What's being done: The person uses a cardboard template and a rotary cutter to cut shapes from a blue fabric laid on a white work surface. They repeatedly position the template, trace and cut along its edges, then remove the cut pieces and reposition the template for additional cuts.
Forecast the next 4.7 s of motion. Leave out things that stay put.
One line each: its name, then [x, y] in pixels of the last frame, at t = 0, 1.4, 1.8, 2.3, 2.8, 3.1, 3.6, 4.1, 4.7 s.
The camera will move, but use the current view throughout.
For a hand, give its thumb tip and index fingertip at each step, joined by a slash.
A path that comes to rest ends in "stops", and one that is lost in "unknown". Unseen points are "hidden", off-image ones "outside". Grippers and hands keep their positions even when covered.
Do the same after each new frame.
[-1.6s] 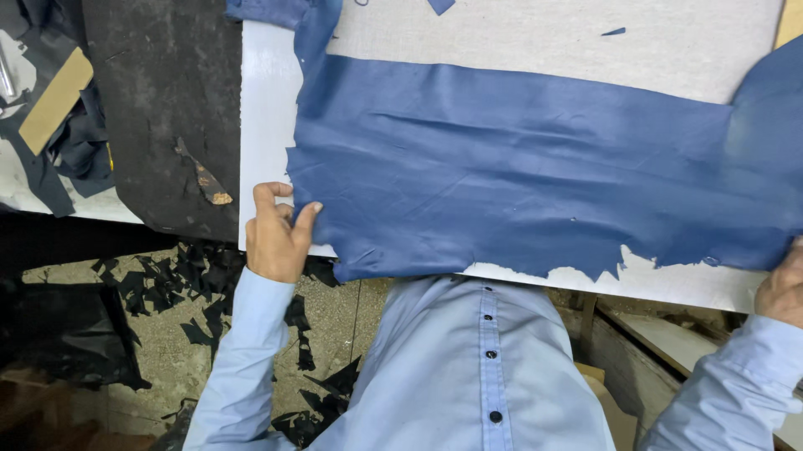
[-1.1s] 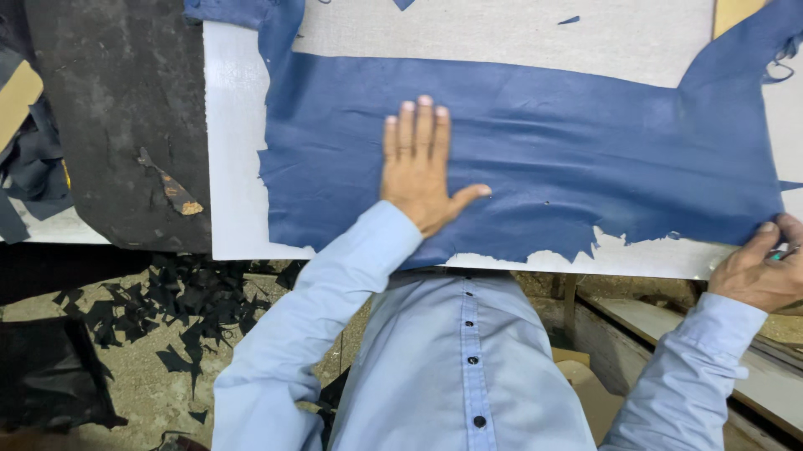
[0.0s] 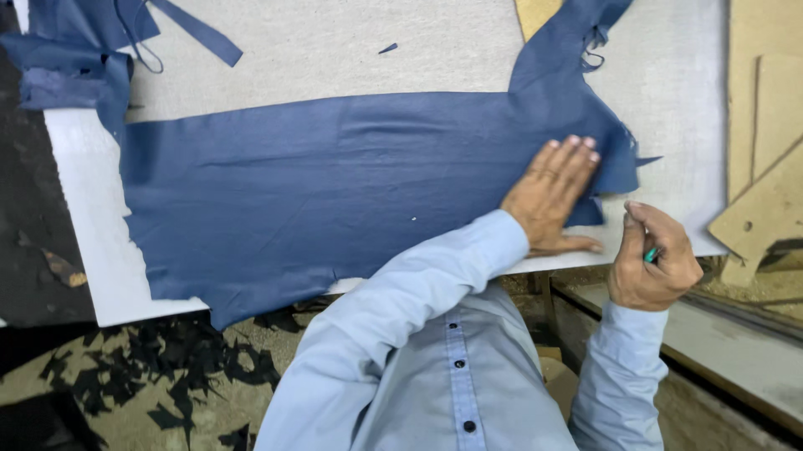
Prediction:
green utility knife: [651, 254] hidden hidden [601, 304] [546, 297] [629, 267] outside outside outside
long curved cardboard template: [747, 75] [747, 75] [747, 75] [747, 75] [747, 75] [747, 75] [747, 75] outside outside
narrow rounded cardboard template: [780, 106] [780, 106] [780, 106] [780, 106] [780, 106] [780, 106] [780, 106] [780, 106] [706, 101]
short cardboard strip with hole: [768, 207] [768, 207] [768, 207] [768, 207] [768, 207] [768, 207] [768, 207] [742, 197] [729, 187]
left hand: [596, 252]/[590, 156] [337, 178]/[254, 141] [394, 207]/[334, 155] [517, 346]/[522, 296] [466, 361]/[463, 354] [489, 252]/[488, 224] [629, 110]/[612, 83] [738, 72]/[712, 59] [629, 56]/[617, 24]
right hand: [635, 209]/[639, 205] [526, 73]/[515, 43] [600, 188]/[599, 152] [576, 275]/[577, 258] [530, 284]/[521, 274] [608, 248]/[615, 232] [789, 176]/outside [795, 146]/outside outside

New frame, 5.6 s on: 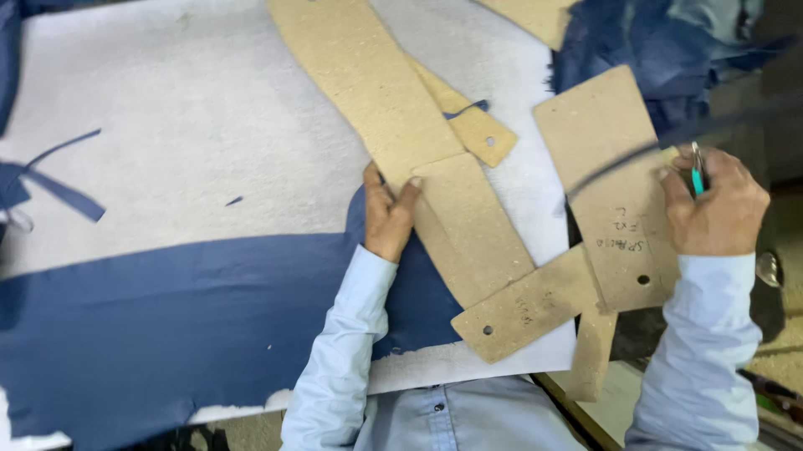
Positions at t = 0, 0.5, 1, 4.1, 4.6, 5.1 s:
green utility knife: [696, 175] [514, 273] [535, 270] hidden hidden hidden
long curved cardboard template: [376, 100] [381, 132] [384, 157] [355, 100] [398, 94] [379, 97]
narrow rounded cardboard template: [474, 225] [474, 219] [492, 216] [426, 205] [463, 167] [474, 200]
wide rectangular labelled cardboard template: [611, 188] [606, 190] [601, 193] [490, 221] [530, 196] [537, 233]
short cardboard strip with hole: [533, 304] [533, 304] [533, 304] [533, 304] [531, 299] [509, 315]
left hand: [418, 177]/[390, 149] [465, 245]/[442, 215] [441, 250]/[427, 224] [452, 236]/[430, 207] [497, 203]/[479, 179] [359, 295]/[303, 250]
right hand: [663, 176]/[682, 170] [477, 282]/[515, 232] [503, 272]/[542, 221] unknown

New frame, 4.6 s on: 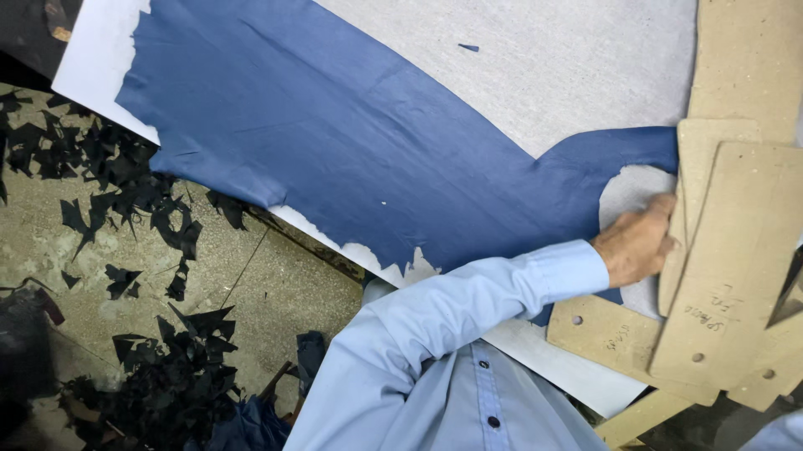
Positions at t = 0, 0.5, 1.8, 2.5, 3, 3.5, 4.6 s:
green utility knife: hidden hidden [505, 337] [556, 305] [546, 323] [446, 364] [608, 303]
notched cardboard template: hidden hidden [407, 242] [461, 210] [417, 152] [377, 174] [512, 213]
long curved cardboard template: [747, 69] [723, 56] hidden hidden hidden hidden hidden
narrow rounded cardboard template: [696, 188] [684, 218] stops
wide rectangular labelled cardboard template: [734, 263] [713, 294] stops
short cardboard strip with hole: [621, 341] [624, 344] [624, 344] [624, 344] [624, 348] [641, 366] [641, 366]
left hand: [670, 242]/[668, 208] [479, 221]/[468, 142] [320, 194]/[327, 158] [371, 154]/[365, 157] [330, 92]/[326, 93] [270, 184]/[254, 164] [346, 174]/[352, 158]

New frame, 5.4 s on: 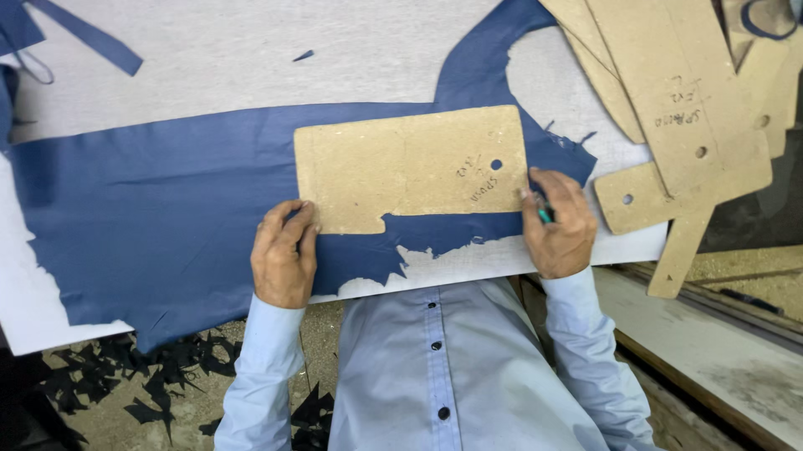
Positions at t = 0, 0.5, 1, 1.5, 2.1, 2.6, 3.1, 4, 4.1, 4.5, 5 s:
green utility knife: [543, 213] [530, 234] [534, 233] [525, 240] [524, 240] [524, 236] [520, 238] [536, 236] [536, 235] [532, 236] [550, 194]
left hand: [314, 224]/[308, 203] [314, 225]/[305, 196] [316, 213]/[308, 184] [300, 216]/[296, 192] [300, 216]/[292, 197] [303, 213]/[295, 198] [303, 217]/[292, 200] [305, 215]/[278, 188] [307, 214]/[278, 188] [306, 215]/[278, 188] [456, 202]/[445, 169]
right hand: [527, 190]/[537, 169] [520, 217]/[523, 198] [523, 217]/[525, 198] [519, 227]/[518, 208] [520, 225]/[519, 205] [520, 220]/[519, 201] [519, 221]/[518, 202] [524, 221]/[529, 204] [524, 221]/[529, 204] [519, 226]/[529, 202] [545, 196]/[557, 178]

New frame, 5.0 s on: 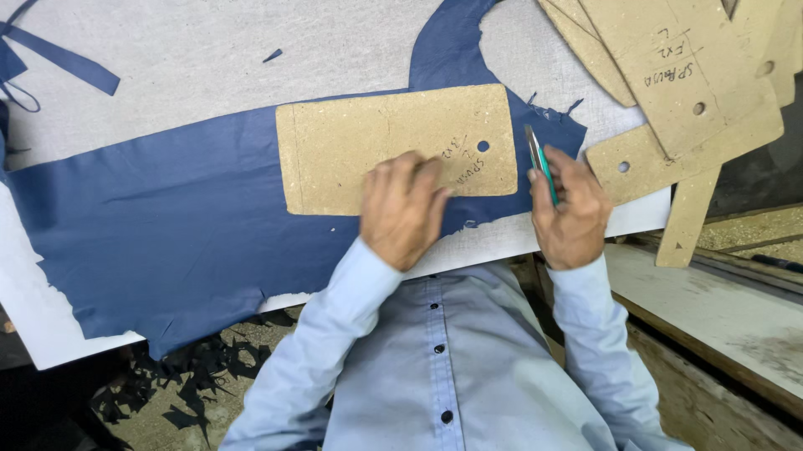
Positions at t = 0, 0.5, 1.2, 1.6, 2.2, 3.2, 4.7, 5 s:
green utility knife: [541, 169] [511, 98] [556, 236] [556, 169] [300, 102] [566, 160] [307, 233] [325, 228]
left hand: [445, 187]/[429, 154] [491, 190]/[483, 117] [492, 187]/[481, 115] [442, 185]/[401, 129] [441, 192]/[365, 141] [373, 189]/[349, 137] [417, 135]/[457, 86] [367, 162]/[442, 100]
right hand: [536, 171]/[547, 151] [520, 127]/[522, 103] [586, 231]/[578, 204] [550, 177]/[556, 158] [326, 119]/[302, 90] [561, 172]/[568, 154] [310, 258]/[310, 235] [335, 244]/[314, 218]

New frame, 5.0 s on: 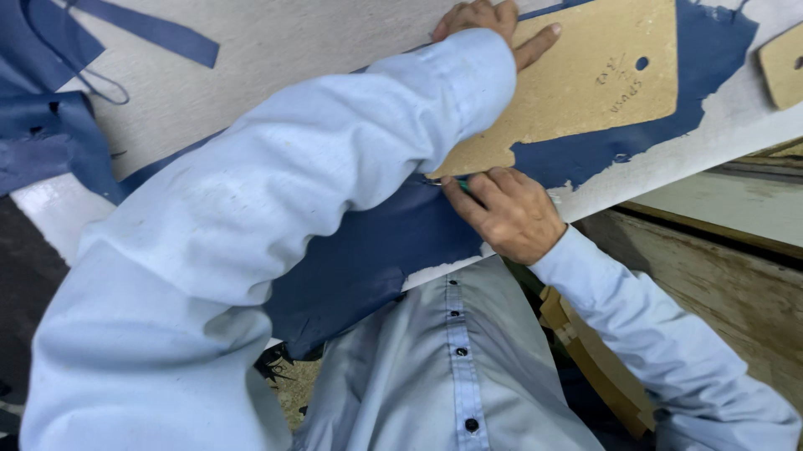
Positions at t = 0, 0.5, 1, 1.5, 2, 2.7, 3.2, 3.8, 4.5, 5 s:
large blue leather sheet: [376, 232] [376, 232] [376, 232] [376, 232] [376, 232] [376, 232] [376, 232] [376, 232] [351, 185] [314, 204]
green utility knife: [459, 184] [556, 164] [519, 168] [514, 184] [581, 159] [576, 155] [654, 140] [678, 149] [691, 99] hidden
notched cardboard template: [552, 85] [552, 85] [552, 85] [552, 85] [552, 85] [552, 85] [552, 85] [552, 85] [542, 75] [583, 36]
left hand: [466, 108]/[550, 22] [447, 116]/[539, 39] [436, 124]/[541, 38] [428, 125]/[538, 35] [435, 110]/[533, 38] [428, 107]/[522, 46] [401, 142]/[499, 61] [436, 154]/[469, 23] [479, 195]/[428, 128] [415, 198]/[349, 141]
right hand: [470, 201]/[448, 176] [575, 183]/[549, 160] [518, 191]/[527, 166] [512, 209]/[520, 183] [556, 165]/[542, 149] [540, 172]/[525, 144] [600, 141]/[594, 126] [649, 132]/[683, 101] [640, 88]/[674, 81] [630, 46]/[640, 37]

